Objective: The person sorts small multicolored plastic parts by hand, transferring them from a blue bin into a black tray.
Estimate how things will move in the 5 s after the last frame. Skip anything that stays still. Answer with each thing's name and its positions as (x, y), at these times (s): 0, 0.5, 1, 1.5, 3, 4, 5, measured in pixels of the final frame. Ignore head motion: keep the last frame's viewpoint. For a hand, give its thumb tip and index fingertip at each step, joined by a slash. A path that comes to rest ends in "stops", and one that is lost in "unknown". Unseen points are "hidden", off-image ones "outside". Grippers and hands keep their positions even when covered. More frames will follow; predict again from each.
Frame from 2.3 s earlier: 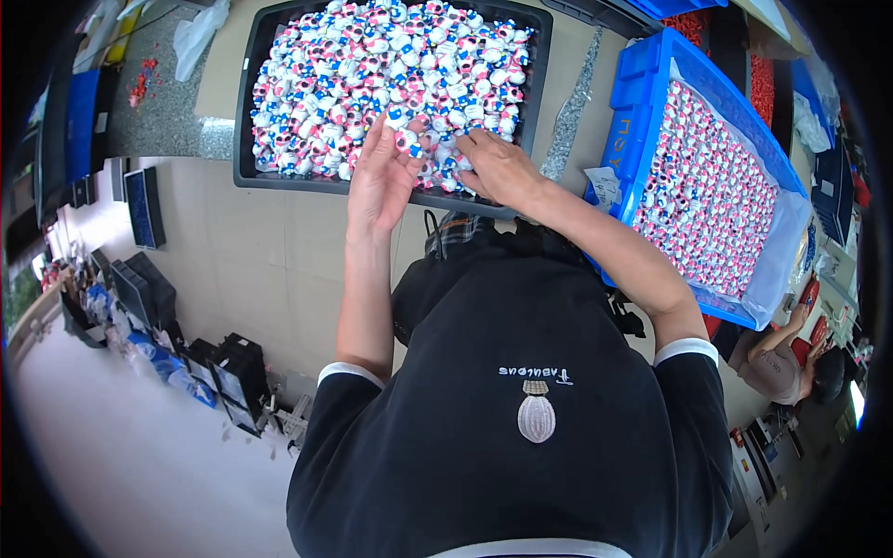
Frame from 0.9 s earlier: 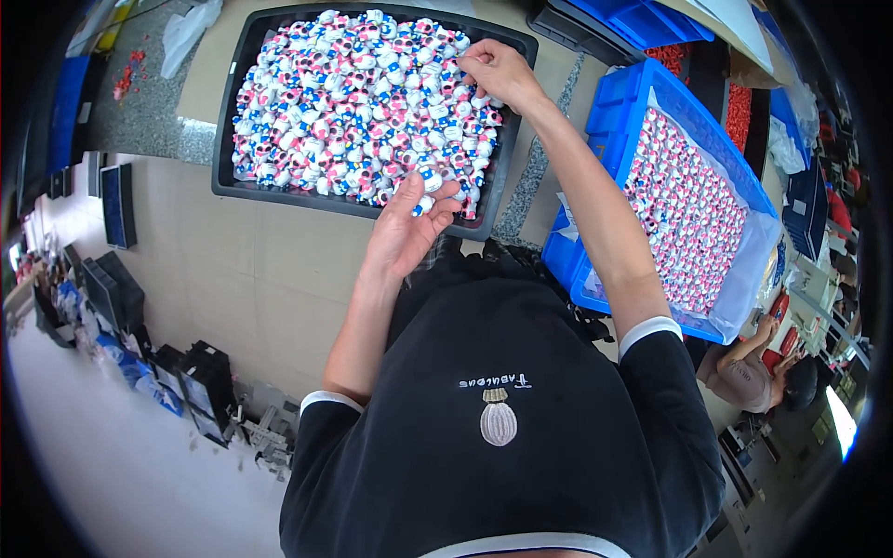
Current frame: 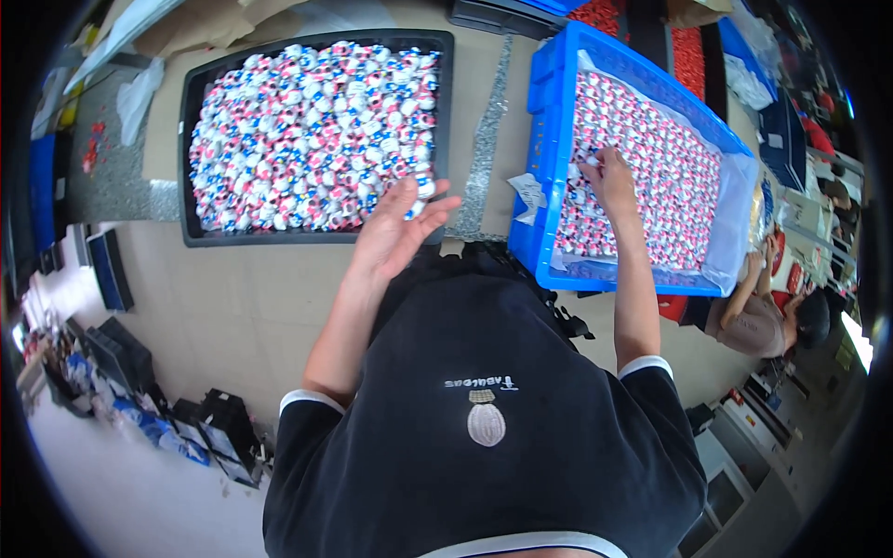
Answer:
handful of white, pink and blue plastic skulls: (419, 195) (444, 187) (621, 178) hidden hidden hidden hidden
small bunch of multicolored plastic skulls: hidden hidden hidden hidden (285, 183) (435, 174) (575, 234)
small multicolored plastic skull: hidden hidden hidden hidden (354, 101) (622, 200) (615, 202)
left hand: (408, 179)/(426, 180) (389, 161)/(460, 166) (456, 192)/(478, 197) (304, 181)/(275, 169) (301, 182)/(280, 177) (416, 158)/(437, 154) (570, 212)/(578, 219)
right hand: (581, 164)/(597, 157) (450, 212)/(442, 183) (612, 169)/(617, 166) (547, 131)/(551, 109) (355, 104)/(356, 84) (612, 195)/(609, 188) (608, 212)/(604, 197)

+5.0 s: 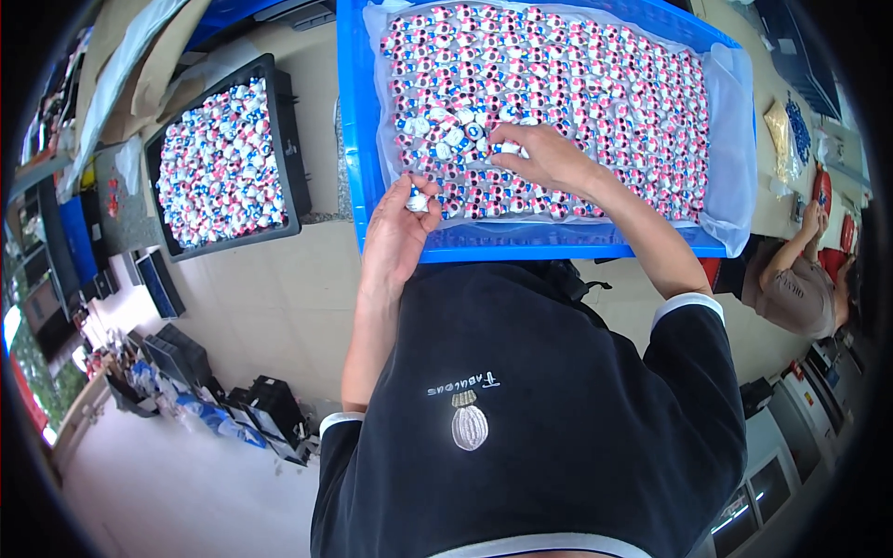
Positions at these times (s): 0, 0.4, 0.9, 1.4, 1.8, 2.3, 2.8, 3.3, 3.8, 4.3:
small bunch of multicolored plastic skulls: (417, 201) (420, 199) (431, 187) (438, 187) (438, 194) (436, 198) (444, 201) (438, 200) (439, 188) (473, 194)
small multicolored plastic skull: (509, 146) (506, 146) (499, 150) (466, 164) (460, 177) (467, 84) (434, 30) hidden hidden hidden
left hand: (400, 177)/(420, 182) (407, 173)/(428, 173) (415, 164)/(441, 168) (421, 161)/(450, 166) (412, 155)/(443, 160) (430, 165)/(450, 166) (442, 174)/(456, 169) (435, 171)/(446, 171) (413, 158)/(440, 159) (460, 162)/(487, 168)
right hand: (494, 162)/(497, 144) (488, 159)/(494, 141) (485, 162)/(482, 144) (459, 178)/(453, 156) (456, 192)/(443, 165) (456, 96)/(459, 74) (417, 36)/(426, 21) (446, 52)/(448, 41) (441, 155)/(443, 154) (485, 192)/(480, 160)

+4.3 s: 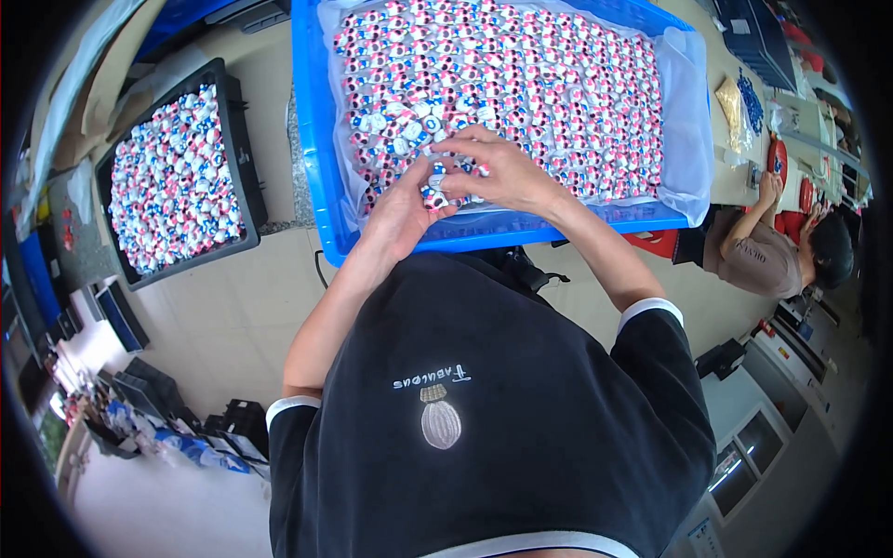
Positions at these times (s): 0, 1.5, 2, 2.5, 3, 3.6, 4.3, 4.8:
small multicolored plastic skull: hidden hidden hidden (395, 111) (407, 120) (427, 136) hidden hidden
left hand: (420, 156)/(447, 161) (420, 163)/(439, 167) (385, 120)/(387, 99) (388, 120)/(394, 99) (412, 131)/(411, 110) (423, 125)/(421, 114) (419, 145)/(409, 135) (419, 145)/(417, 121)
right hand: (448, 184)/(440, 153) (424, 27)/(434, 12) (472, 94)/(464, 75) (464, 106)/(454, 95) (461, 35)/(469, 30) (450, 69)/(461, 52) (475, 100)/(467, 80) (484, 104)/(479, 91)

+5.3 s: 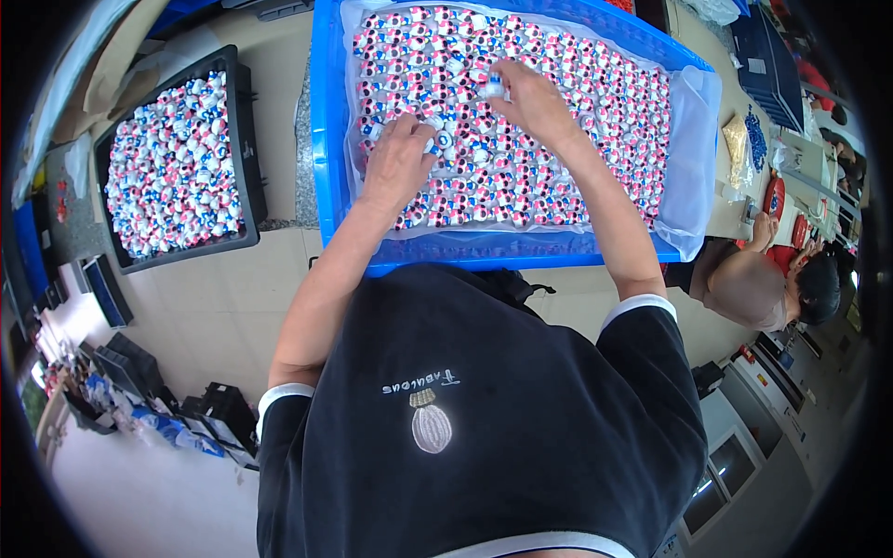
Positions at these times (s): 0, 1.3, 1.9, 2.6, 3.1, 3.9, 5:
left hand: (428, 156)/(431, 131) (418, 151)/(414, 135) (416, 180)/(413, 166) (420, 179)/(417, 166) (422, 179)/(418, 167) (424, 184)/(419, 180) (420, 163)/(410, 126)
right hand: (493, 99)/(495, 69) (476, 142)/(482, 112) (463, 136)/(456, 106) (429, 98)/(448, 82) (413, 107)/(426, 90) (381, 143)/(383, 121) (434, 156)/(452, 130)

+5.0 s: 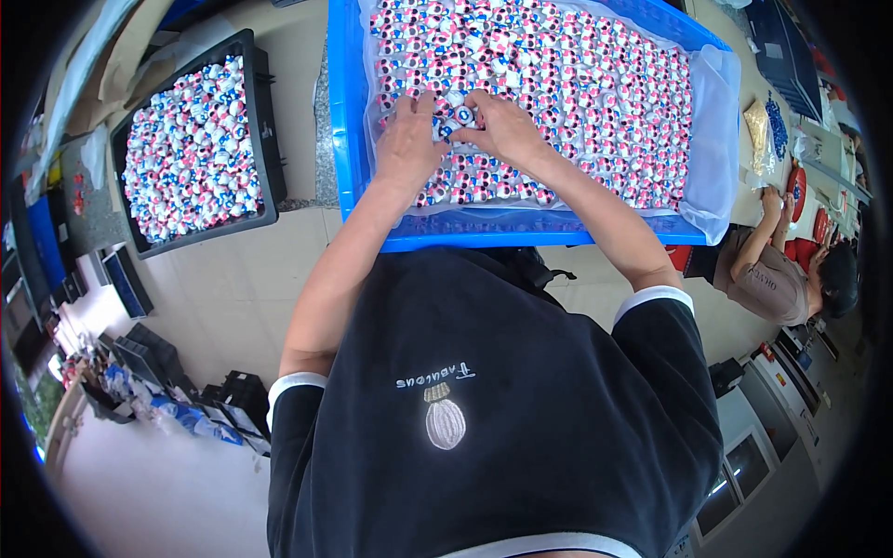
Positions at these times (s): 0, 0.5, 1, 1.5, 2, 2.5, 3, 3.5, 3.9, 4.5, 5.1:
small multicolored plastic skull: hidden hidden hidden (456, 132) (438, 106) hidden hidden hidden hidden hidden hidden
left hand: (439, 141)/(428, 104) (432, 142)/(422, 100) (429, 146)/(412, 120) (422, 155)/(404, 136) (426, 166)/(410, 153) (430, 197)/(414, 185) (432, 196)/(420, 185) (441, 217)/(433, 211) (396, 232)/(392, 222) (229, 176)/(219, 165) (234, 158)/(233, 145)
right hand: (454, 134)/(472, 108) (479, 132)/(478, 116) (481, 176)/(478, 154) (458, 144)/(460, 122) (447, 116)/(432, 95) (464, 158)/(459, 136) (413, 146)/(422, 102) (420, 132)/(432, 105) (421, 140)/(429, 115) (425, 150)/(423, 114) (277, 137)/(273, 131)

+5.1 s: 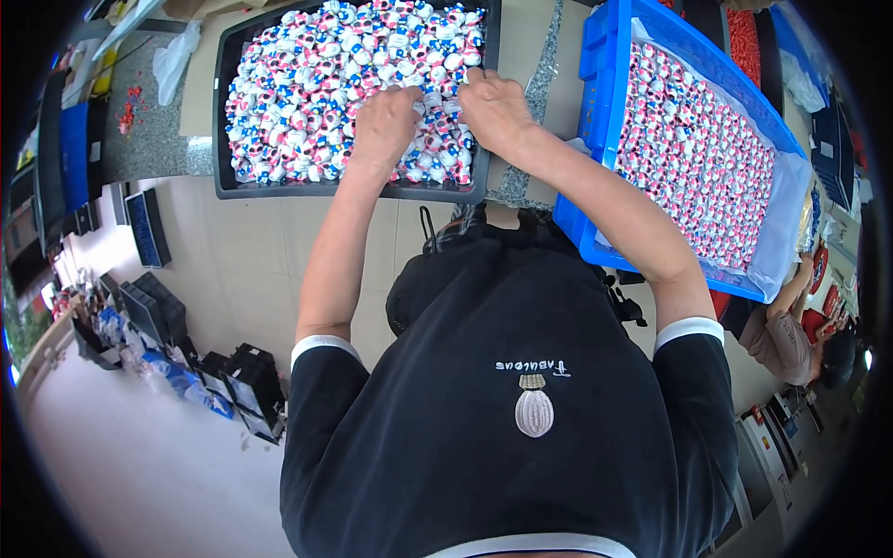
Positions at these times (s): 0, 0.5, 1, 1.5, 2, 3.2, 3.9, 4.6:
small multicolored plastic skull: hidden (443, 92) (637, 185) hidden hidden hidden hidden hidden
left hand: (410, 114)/(414, 99) (432, 103)/(426, 86) (416, 146)/(398, 112) (408, 148)/(411, 123) (406, 143)/(414, 122) (467, 146)/(460, 130) (393, 158)/(384, 136) (412, 178)/(404, 152)
right hand: (480, 112)/(474, 104) (447, 68)/(438, 89) (627, 188)/(644, 178) (582, 126)/(593, 110) (435, 116)/(439, 122) (627, 199)/(633, 182) (653, 174)/(653, 159) (443, 160)/(432, 150)

